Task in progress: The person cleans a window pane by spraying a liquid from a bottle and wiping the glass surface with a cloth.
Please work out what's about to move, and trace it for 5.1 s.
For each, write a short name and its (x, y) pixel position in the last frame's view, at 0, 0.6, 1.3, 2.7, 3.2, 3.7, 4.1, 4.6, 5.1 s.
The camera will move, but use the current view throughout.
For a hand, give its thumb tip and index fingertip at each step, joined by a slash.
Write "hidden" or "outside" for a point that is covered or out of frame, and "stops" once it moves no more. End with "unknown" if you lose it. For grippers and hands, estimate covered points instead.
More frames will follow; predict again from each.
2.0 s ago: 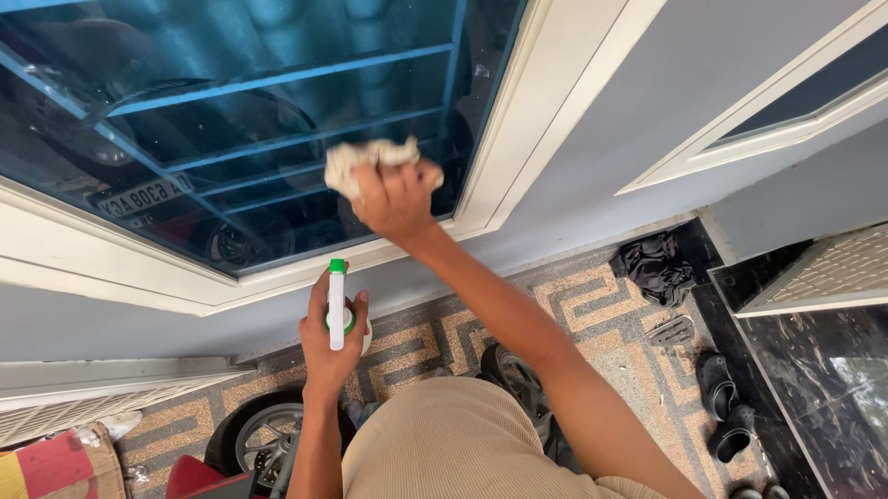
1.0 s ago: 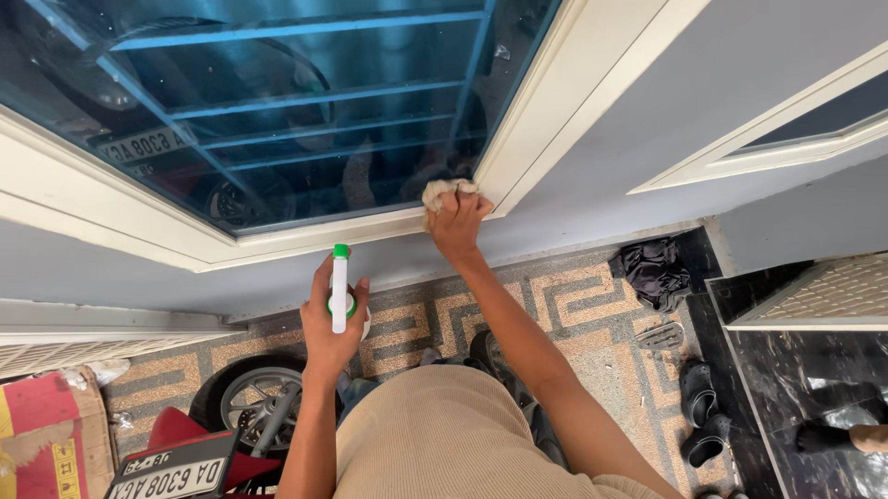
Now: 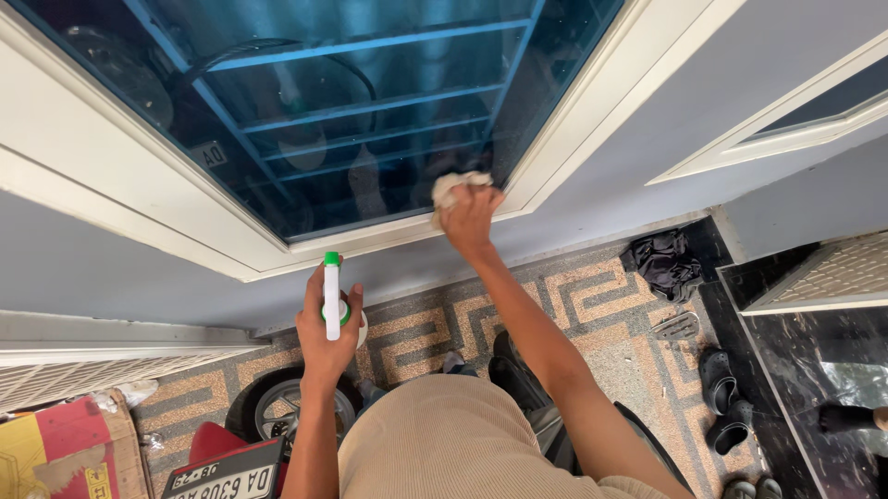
white spray bottle with green nozzle: (334, 304) (246, 317) (180, 324) (176, 335) (264, 313) (362, 291) (404, 281) (408, 292) (353, 314)
cream cloth with yellow stripes: (458, 191) (365, 206) (296, 199) (282, 214) (402, 140) (467, 185) (516, 93) (484, 193) (506, 86)
left hand: (358, 288)/(337, 257) (272, 297)/(249, 267) (210, 306)/(185, 272) (205, 314)/(178, 281) (290, 294)/(265, 263) (385, 275)/(363, 242) (425, 266)/(406, 235) (428, 276)/(406, 248) (373, 293)/(347, 265)
right hand: (442, 201)/(454, 184) (354, 210)/(354, 199) (286, 211)/(282, 199) (274, 221)/(270, 213) (388, 153)/(405, 134) (448, 192)/(462, 177) (495, 110)/(524, 85) (470, 200)/(483, 190) (479, 106)/(511, 77)

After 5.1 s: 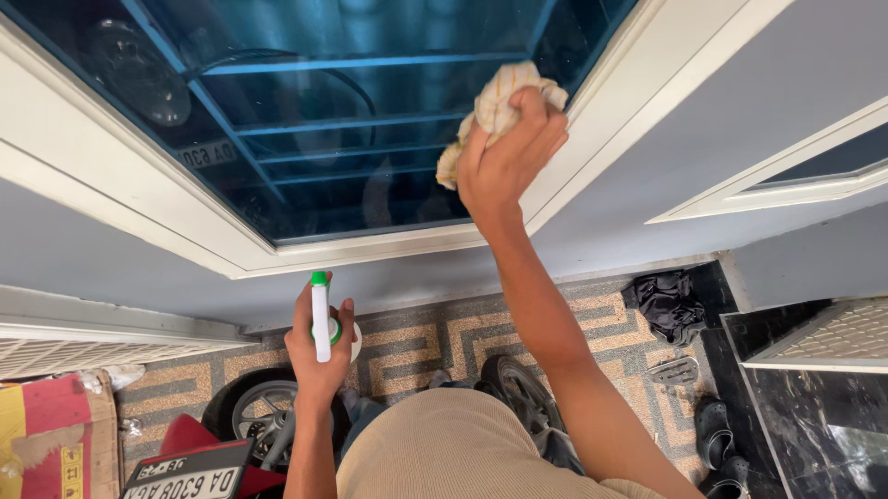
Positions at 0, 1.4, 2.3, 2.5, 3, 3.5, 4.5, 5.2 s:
white spray bottle with green nozzle: (325, 323) (153, 312) (246, 314) (286, 315) (351, 309) (339, 309) (205, 305) (144, 306)
cream cloth with yellow stripes: (502, 111) (310, 124) (501, 35) (538, 38) (515, 128) (422, 101) (383, 116) outside
left hand: (348, 303)/(325, 273) (190, 290)/(169, 254) (279, 294)/(260, 258) (316, 297)/(297, 260) (378, 289)/(359, 255) (366, 288)/(344, 255) (241, 282)/(220, 247) (184, 282)/(163, 248)
right hand: (475, 128)/(507, 103) (313, 146)/(298, 112) (493, 45)/outside (530, 57)/(565, 13) (512, 137)/(530, 105) (424, 116)/(429, 80) (385, 129)/(382, 93) (105, 1)/outside

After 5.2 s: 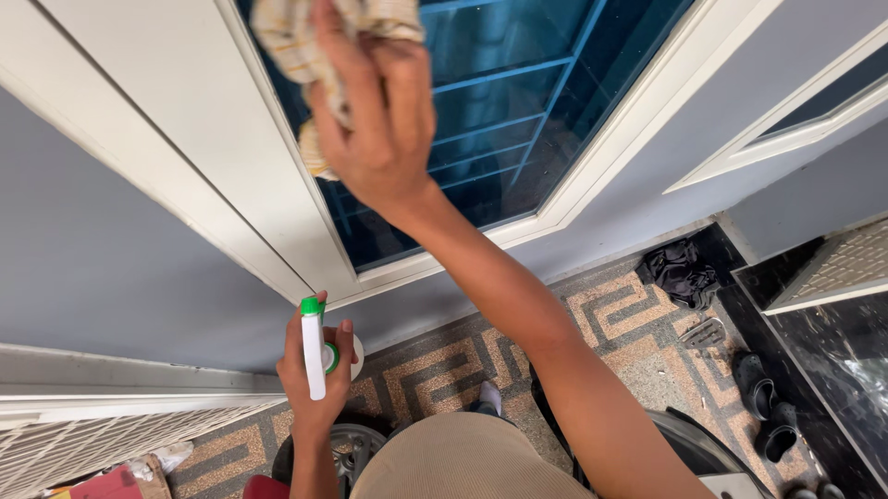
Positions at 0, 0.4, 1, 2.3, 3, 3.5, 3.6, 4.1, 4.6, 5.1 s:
white spray bottle with green nozzle: (318, 352) (336, 343) (452, 300) (325, 340) (266, 377) (300, 378) (308, 378) (321, 375) (317, 367) (388, 337)
cream cloth with yellow stripes: (326, 49) (388, 44) (673, 31) (383, 54) (309, 156) (345, 156) (343, 202) (363, 276) (367, 177) (465, 211)
left hand: (345, 322)/(321, 294) (365, 315)/(339, 287) (475, 280)/(456, 248) (352, 309)/(324, 280) (299, 341)/(268, 312) (328, 345)/(298, 317) (333, 346)/(304, 320) (340, 355)/(309, 335) (335, 345)/(302, 323) (405, 317)/(375, 292)
right hand: (331, 69)/(331, 22) (390, 62)/(396, 12) (659, 47)/(710, 0) (377, 67)/(388, 22) (311, 167)/(296, 137) (345, 175)/(340, 146) (344, 216)/(334, 195) (358, 283)/(358, 274) (376, 195)/(368, 172) (456, 211)/(463, 200)

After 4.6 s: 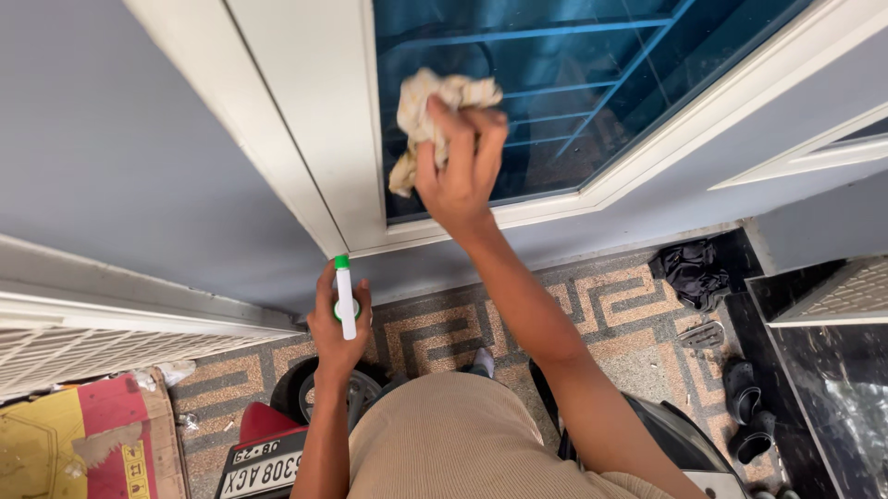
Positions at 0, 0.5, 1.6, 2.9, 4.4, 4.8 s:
white spray bottle with green nozzle: (347, 302) (419, 284) (574, 256) (552, 281) (395, 302) (420, 299)
cream cloth with yellow stripes: (433, 115) (512, 171) (644, 155) (634, 97) (451, 208) (536, 171)
left hand: (366, 284)/(337, 258) (437, 267)/(413, 238) (591, 238)/(575, 206) (567, 255)/(547, 230) (421, 278)/(399, 247) (446, 275)/(426, 245)
right hand: (436, 136)/(437, 109) (502, 170)/(514, 159) (629, 157)/(656, 142) (619, 111)/(647, 82) (445, 221)/(446, 210) (531, 178)/(540, 163)

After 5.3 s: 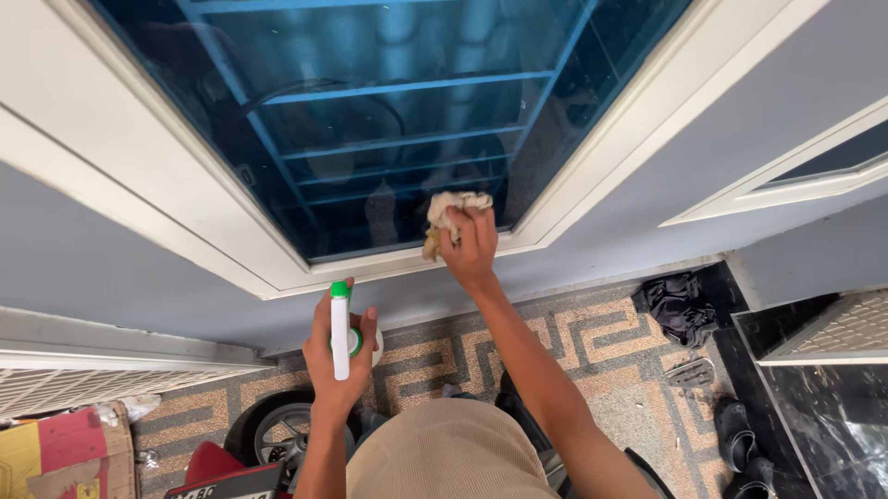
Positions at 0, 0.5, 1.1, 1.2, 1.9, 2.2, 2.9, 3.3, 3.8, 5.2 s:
white spray bottle with green nozzle: (343, 335) (388, 337) (379, 341) (382, 339) (232, 351) (191, 350) (163, 352) (178, 348) (224, 337) (398, 312)
cream cloth with yellow stripes: (451, 215) (525, 163) (529, 164) (527, 165) (290, 139) (324, 207) (270, 229) (347, 81) (306, 206) (534, 160)
left hand: (373, 312)/(349, 280) (414, 309)/(386, 276) (406, 317)/(370, 291) (400, 317)/(369, 292) (266, 324)/(230, 291) (228, 325)/(198, 290) (202, 325)/(177, 291) (219, 321)/(194, 286) (262, 310)/(236, 277) (428, 292)/(404, 258)
right hand: (447, 218)/(452, 207) (520, 172)/(531, 153) (524, 167)/(539, 149) (523, 168)/(537, 150) (296, 163)/(290, 131) (324, 217)/(319, 198) (269, 237)/(260, 223) (342, 107)/(347, 69) (305, 217)/(299, 200) (527, 167)/(547, 147)

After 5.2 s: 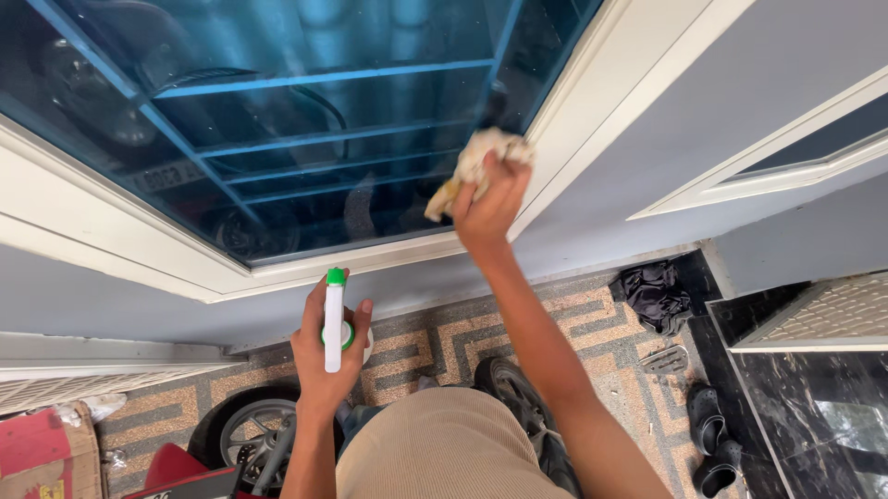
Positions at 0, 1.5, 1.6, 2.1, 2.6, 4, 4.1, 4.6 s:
white spray bottle with green nozzle: (334, 327) (191, 364) (175, 363) (137, 361) (162, 347) (330, 309) (332, 312) (353, 324)
cream cloth with yellow stripes: (480, 164) (244, 148) (230, 178) (234, 149) (234, 133) (488, 132) (505, 90) (450, 210)
left hand: (368, 305)/(342, 269) (230, 336)/(200, 303) (214, 337)/(185, 303) (180, 333)/(155, 298) (202, 322)/(179, 285) (362, 291)/(339, 257) (365, 293)/(341, 259) (381, 305)/(356, 274)
right hand: (475, 170)/(492, 149) (256, 162)/(247, 129) (240, 184)/(228, 157) (245, 156)/(235, 131) (243, 137)/(237, 111) (494, 134)/(507, 114) (509, 96)/(527, 71) (447, 211)/(454, 201)

